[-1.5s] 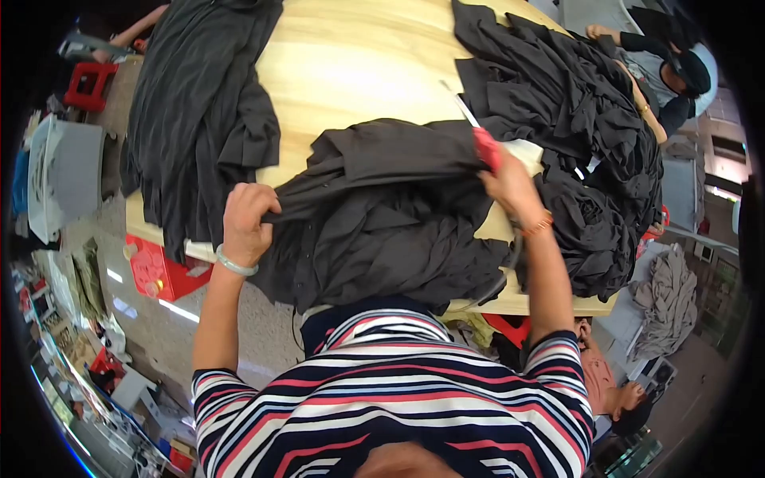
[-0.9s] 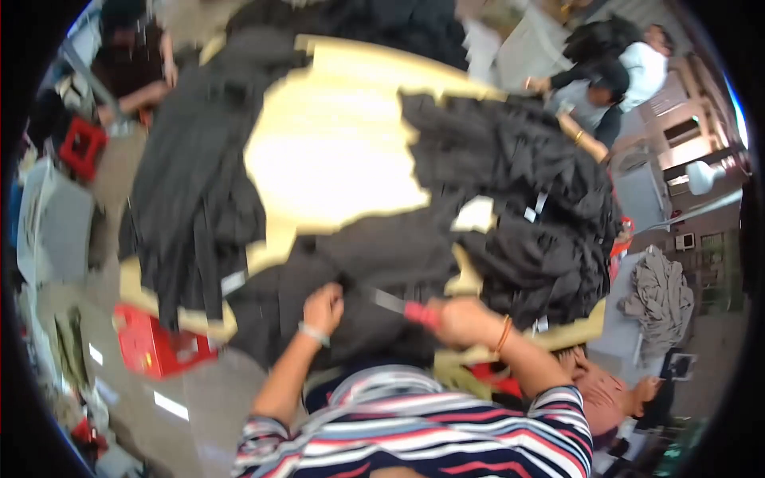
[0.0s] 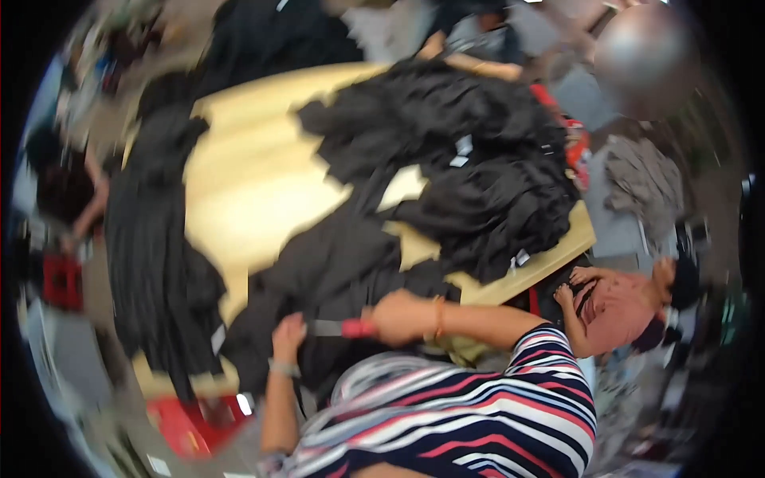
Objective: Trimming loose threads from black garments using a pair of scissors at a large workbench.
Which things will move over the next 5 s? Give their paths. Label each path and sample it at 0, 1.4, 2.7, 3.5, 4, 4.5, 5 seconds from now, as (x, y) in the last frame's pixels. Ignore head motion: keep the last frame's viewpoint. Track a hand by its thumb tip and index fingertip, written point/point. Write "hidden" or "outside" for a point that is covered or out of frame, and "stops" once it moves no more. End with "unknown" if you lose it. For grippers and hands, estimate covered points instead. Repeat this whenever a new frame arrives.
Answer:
red-handled tool with long metal nozzle: (353, 327) (326, 232) (413, 99) (376, 126) (269, 236) (277, 230) (274, 229)
black garment: (329, 293) (317, 320) (342, 350) stops
bundle of black garments: (394, 119) (394, 119) (353, 142) (317, 224) (292, 287) (287, 282) (279, 281)
left hand: (305, 326)/(300, 316) (285, 385)/(284, 375) (315, 162)/(315, 151) (278, 217)/(277, 159) (253, 281)/(233, 234) (251, 280)/(239, 229) (248, 278)/(239, 231)
right hand: (382, 332)/(377, 322) (338, 245)/(334, 236) (409, 114)/(419, 94) (369, 141)/(373, 143) (281, 249)/(290, 241) (286, 246)/(292, 237) (283, 246)/(287, 235)

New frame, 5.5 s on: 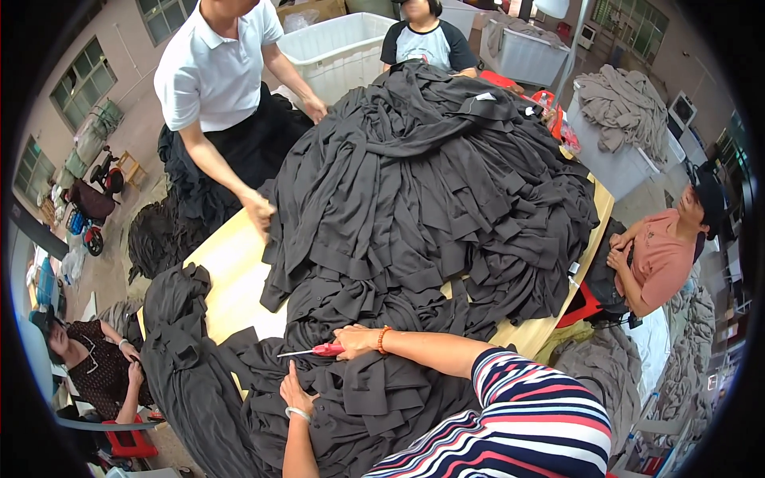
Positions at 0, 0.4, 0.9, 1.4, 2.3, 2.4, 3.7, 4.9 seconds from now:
red-handled tool with long metal nozzle: (324, 350) (324, 344) (326, 352) (355, 390) (409, 351) (409, 351) (446, 281) (411, 401)
bundle of black garments: (353, 382) (357, 380) (348, 383) (353, 357) stops
left hand: (319, 396)/(288, 362) (318, 394)/(288, 360) (312, 383)/(304, 366) (305, 339)/(299, 334) (308, 427)/(294, 422) (310, 424)/(290, 416) (350, 429)/(345, 425) (327, 385)/(322, 373)
right hand: (340, 363)/(337, 349) (339, 357)/(338, 343) (343, 362)/(343, 352) (375, 391)/(374, 385) (412, 362)/(410, 352) (413, 362)/(411, 352) (445, 300)/(445, 293) (434, 409)/(436, 398)

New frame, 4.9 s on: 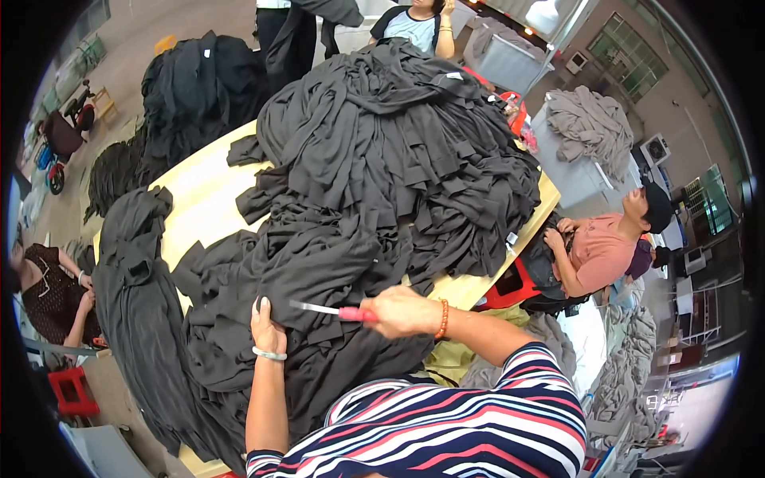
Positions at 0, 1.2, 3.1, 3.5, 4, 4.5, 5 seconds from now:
red-handled tool with long metal nozzle: (350, 314) (358, 356) (384, 301) (352, 312) (357, 315) (381, 306) (385, 290)
black buttoned garment: (299, 287) (275, 300) (285, 280) (302, 286) (291, 289) (277, 300) (206, 308)
left hand: (270, 299)/(266, 290) (271, 356)/(263, 348) (255, 337)/(242, 306) (228, 298)/(218, 281) (205, 297)/(203, 301) (211, 307)/(209, 302) (115, 301)/(114, 287)
right hand: (372, 324)/(374, 315) (376, 358)/(375, 349) (391, 308)/(386, 299) (376, 317)/(371, 311) (378, 320)/(373, 314) (390, 312)/(384, 306) (391, 300)/(383, 290)

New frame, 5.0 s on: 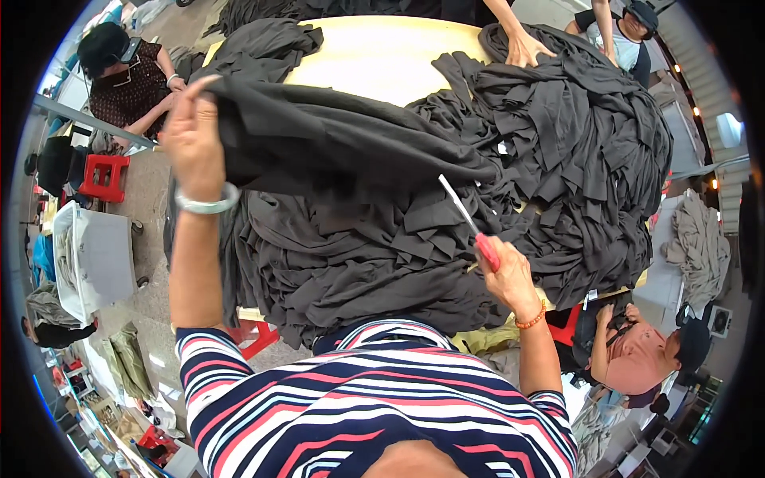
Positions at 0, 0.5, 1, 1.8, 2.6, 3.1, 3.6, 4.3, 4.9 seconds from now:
red-handled tool with long metal nozzle: (484, 246) (316, 202) (316, 216) (408, 204) (423, 180) (445, 182) (459, 180) (412, 200) (389, 208)
black buttoned garment: (329, 143) (231, 126) (192, 121) (213, 181) stops
clear plastic cup of tea: hidden hidden hidden hidden (202, 352) (203, 355) (204, 354) (126, 381) hidden
right hand: (482, 259)/(482, 245) (344, 218)/(337, 203) (335, 230)/(328, 217) (410, 219)/(407, 203) (424, 199)/(424, 181) (444, 205)/(446, 182) (461, 203)/(464, 194) (414, 221)/(418, 211) (393, 225)/(401, 220)

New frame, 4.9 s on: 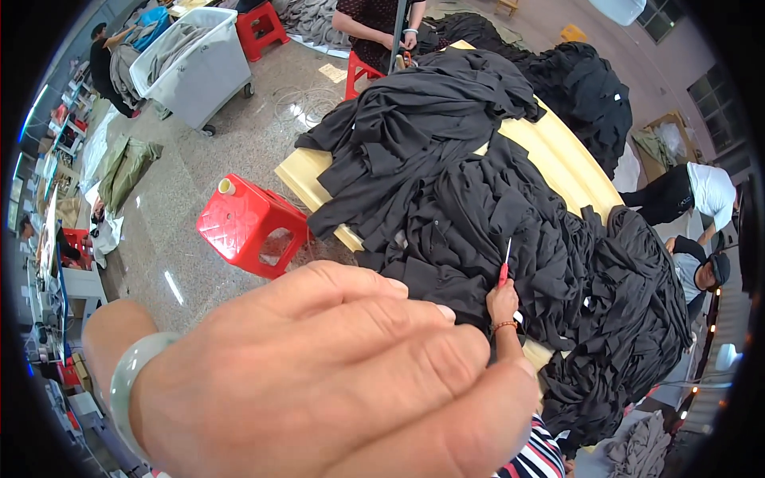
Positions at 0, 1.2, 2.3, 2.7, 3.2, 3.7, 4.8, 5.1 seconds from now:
left hand: (410, 408)/(481, 320) outside/(562, 424) outside/(552, 448) outside/(557, 452) (551, 451)/(579, 447) (543, 431)/(578, 420) (506, 439)/(569, 411) (488, 442)/(560, 410)

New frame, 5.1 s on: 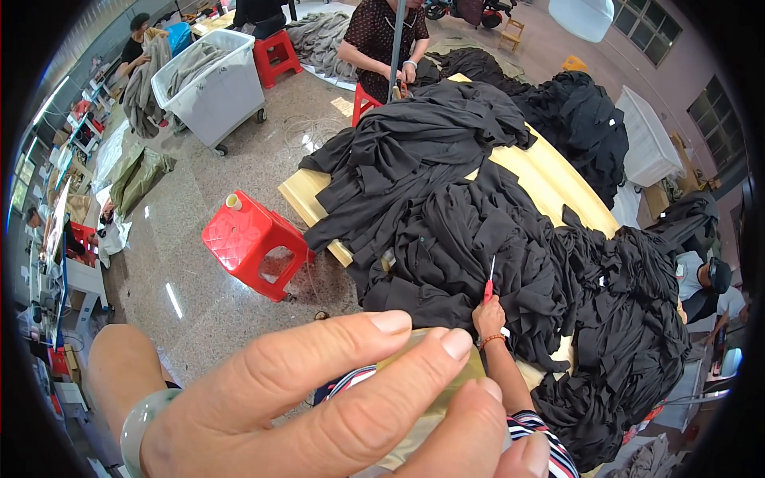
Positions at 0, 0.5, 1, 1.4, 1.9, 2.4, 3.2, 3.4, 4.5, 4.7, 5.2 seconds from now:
red-handled tool with long metal nozzle: (489, 288) (492, 291) (509, 297) (538, 313) (539, 321) (500, 310) (464, 381) (463, 376) (476, 383) (487, 381) (494, 383)
black garment: (416, 301) (416, 301) (416, 301) (416, 301) (416, 301) (416, 301) (440, 340) (441, 337) (414, 341) (431, 333) (431, 332)
clear plastic cup of tea: (424, 388) (395, 391) (202, 240) (231, 251) (238, 251) (233, 241) stops
left hand: (422, 386)/(468, 315) (349, 375)/(365, 278) (216, 249)/(197, 230) (241, 255)/(224, 248) (250, 252)/(234, 246) (279, 254)/(276, 245) (393, 315)/(412, 288) (394, 329)/(403, 290) (382, 350)/(386, 344) (390, 340)/(403, 336) (368, 308)/(367, 305)
right hand: (484, 302)/(488, 303) (487, 305)/(493, 306) (502, 310)/(509, 307) (532, 329)/(538, 305) (526, 332)/(538, 307) (494, 322)/(500, 318) (448, 400)/(481, 374) (446, 394)/(480, 370) (465, 399)/(482, 371) (479, 393)/(495, 368) (490, 400)/(508, 367)

